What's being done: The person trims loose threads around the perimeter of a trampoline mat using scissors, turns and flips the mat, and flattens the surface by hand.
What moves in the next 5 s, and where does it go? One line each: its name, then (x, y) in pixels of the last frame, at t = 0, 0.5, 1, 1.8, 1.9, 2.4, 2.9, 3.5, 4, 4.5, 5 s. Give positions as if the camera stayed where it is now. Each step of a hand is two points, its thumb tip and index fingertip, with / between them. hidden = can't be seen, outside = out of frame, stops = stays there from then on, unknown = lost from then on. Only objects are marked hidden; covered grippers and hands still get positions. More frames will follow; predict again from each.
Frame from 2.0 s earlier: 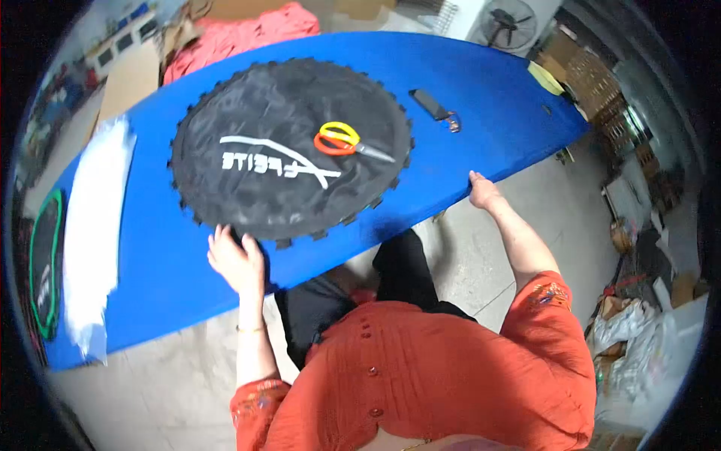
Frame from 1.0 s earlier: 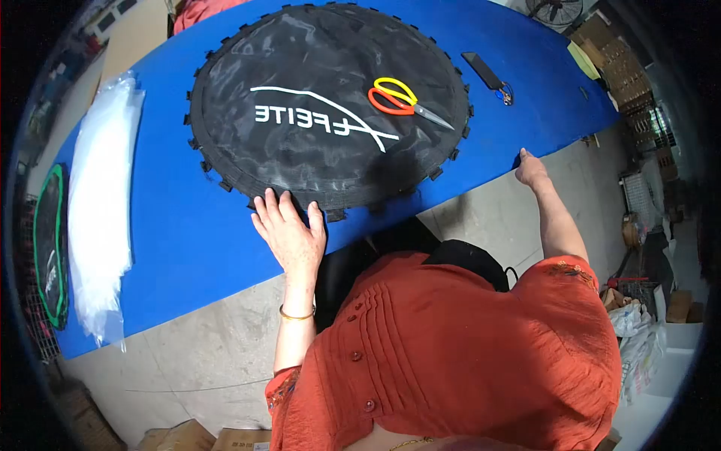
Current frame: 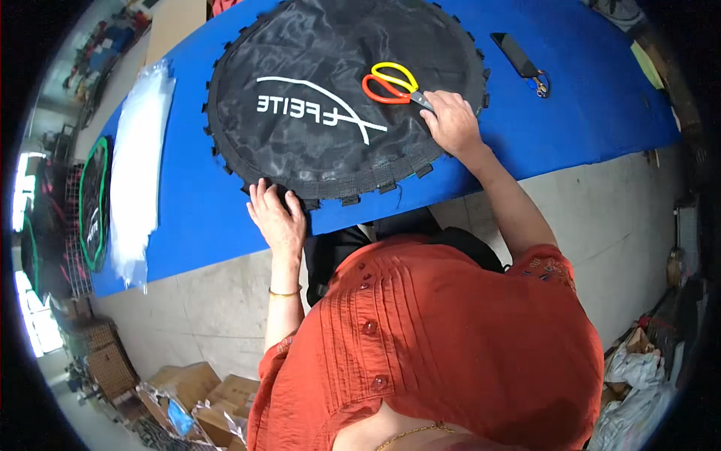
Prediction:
scissors with orange and yellow handles: (403, 91) (404, 91) (405, 91) (407, 89) (407, 90) (406, 91) (404, 90) (452, 111) (446, 119) (441, 138) (435, 134)
left hand: (290, 193)/(275, 183) (358, 187)/(344, 163) (358, 188)/(344, 164) (464, 348)/(445, 296) (461, 350)/(448, 299) (388, 188)/(377, 186) (360, 184)/(344, 154) (365, 175)/(354, 153) (416, 176)/(412, 149) stops
right hand: (426, 114)/(427, 95) (429, 108)/(429, 96) (430, 107)/(430, 97) (426, 106)/(426, 94) (426, 106)/(425, 95) (428, 107)/(428, 95) (417, 101)/(421, 93) (463, 123)/(473, 118) (446, 134)/(464, 126) (442, 146)/(457, 147) (436, 144)/(450, 143)

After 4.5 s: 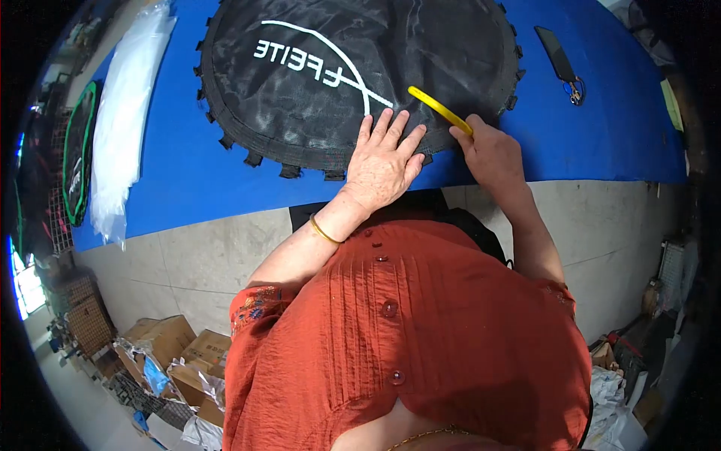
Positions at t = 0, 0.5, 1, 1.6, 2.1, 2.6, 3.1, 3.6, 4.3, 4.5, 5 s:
scissors with orange and yellow handles: (453, 120) (447, 114) (427, 109) (417, 96) (414, 98) (423, 51) (432, 75) (432, 122) (453, 121) (451, 121) (458, 116)
right hand: (455, 129)/(471, 133) (448, 125)/(463, 127) (430, 123)/(443, 121) (422, 110)/(437, 110) (421, 112)/(435, 112) (426, 64)/(440, 64) (434, 89)/(448, 90) (440, 135)/(454, 136) (456, 136)/(470, 137) (456, 137)/(470, 137) (457, 129)/(470, 126)

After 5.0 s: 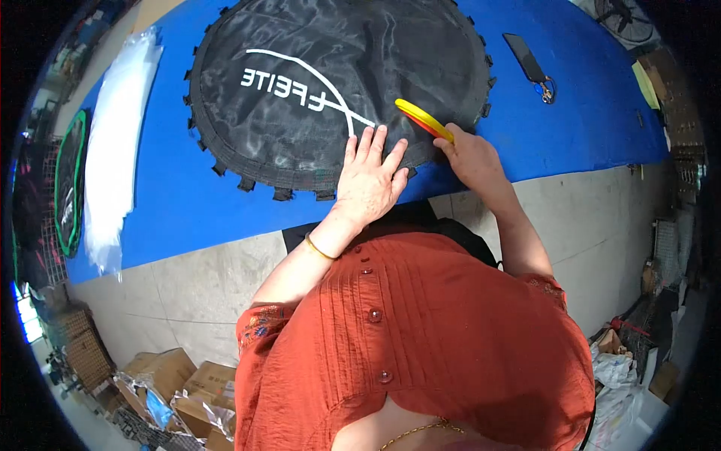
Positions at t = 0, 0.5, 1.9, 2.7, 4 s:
scissors with orange and yellow handles: (437, 129) (437, 128) (404, 118) (390, 98) (440, 137)
right hand: (437, 141)/(449, 137) (436, 140)/(448, 136) (404, 129)/(419, 128) (395, 115)/(407, 110) (444, 151)/(457, 149)

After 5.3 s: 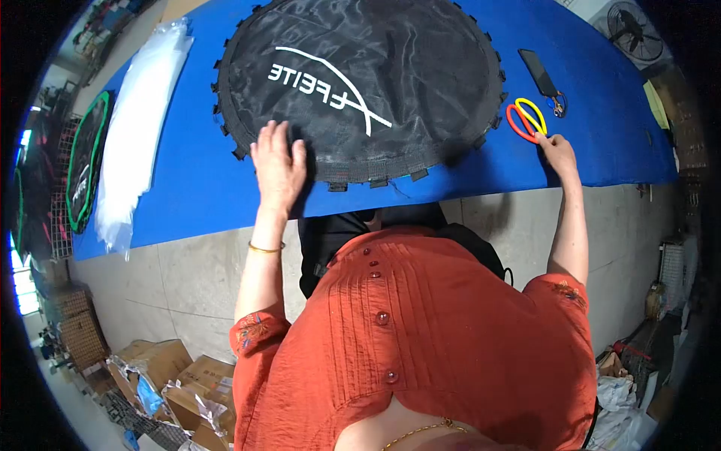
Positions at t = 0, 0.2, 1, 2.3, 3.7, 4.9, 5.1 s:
round black trampoline mat with white logo: (359, 79) (359, 79) (372, 66) (396, 55) (376, 49) (366, 52) (373, 51)
left hand: (299, 143)/(283, 124) (276, 144)/(259, 128) (295, 134)/(264, 125) (358, 107)/(326, 96) (361, 108)/(327, 95) (365, 88)/(329, 81) (387, 74)/(349, 67)
right hand: (536, 134)/(547, 149) (540, 130)/(555, 141) (401, 75)/(397, 50) (451, 49)/(458, 30) unknown

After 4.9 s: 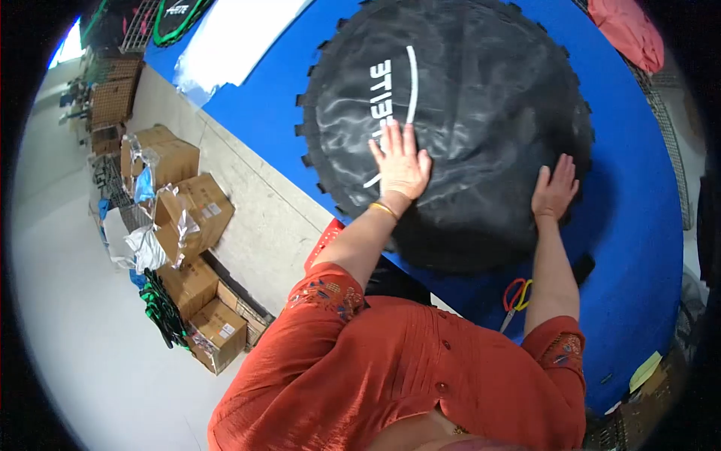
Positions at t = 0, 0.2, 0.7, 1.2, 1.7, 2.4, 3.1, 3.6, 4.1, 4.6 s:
round black trampoline mat with white logo: (451, 127) (464, 124) (460, 123) (470, 120) (472, 123) (472, 125) (469, 135) (474, 122) (473, 123) (468, 131)
left hand: (424, 152)/(405, 125) (451, 154)/(431, 125) (385, 102)/(376, 76) (383, 103)/(374, 75) (383, 103)/(374, 74) (382, 103)/(374, 75) (442, 86)/(440, 60) (424, 77)/(416, 49) (412, 98)/(400, 67) (413, 98)/(398, 65)
right hand: (546, 167)/(565, 153) (563, 159)/(578, 144) (564, 155)/(580, 145) (561, 157)/(583, 161) (563, 156)/(586, 159) (564, 156)/(586, 157) (555, 187)/(575, 190) (561, 173)/(581, 174) (563, 152)/(582, 148) unknown

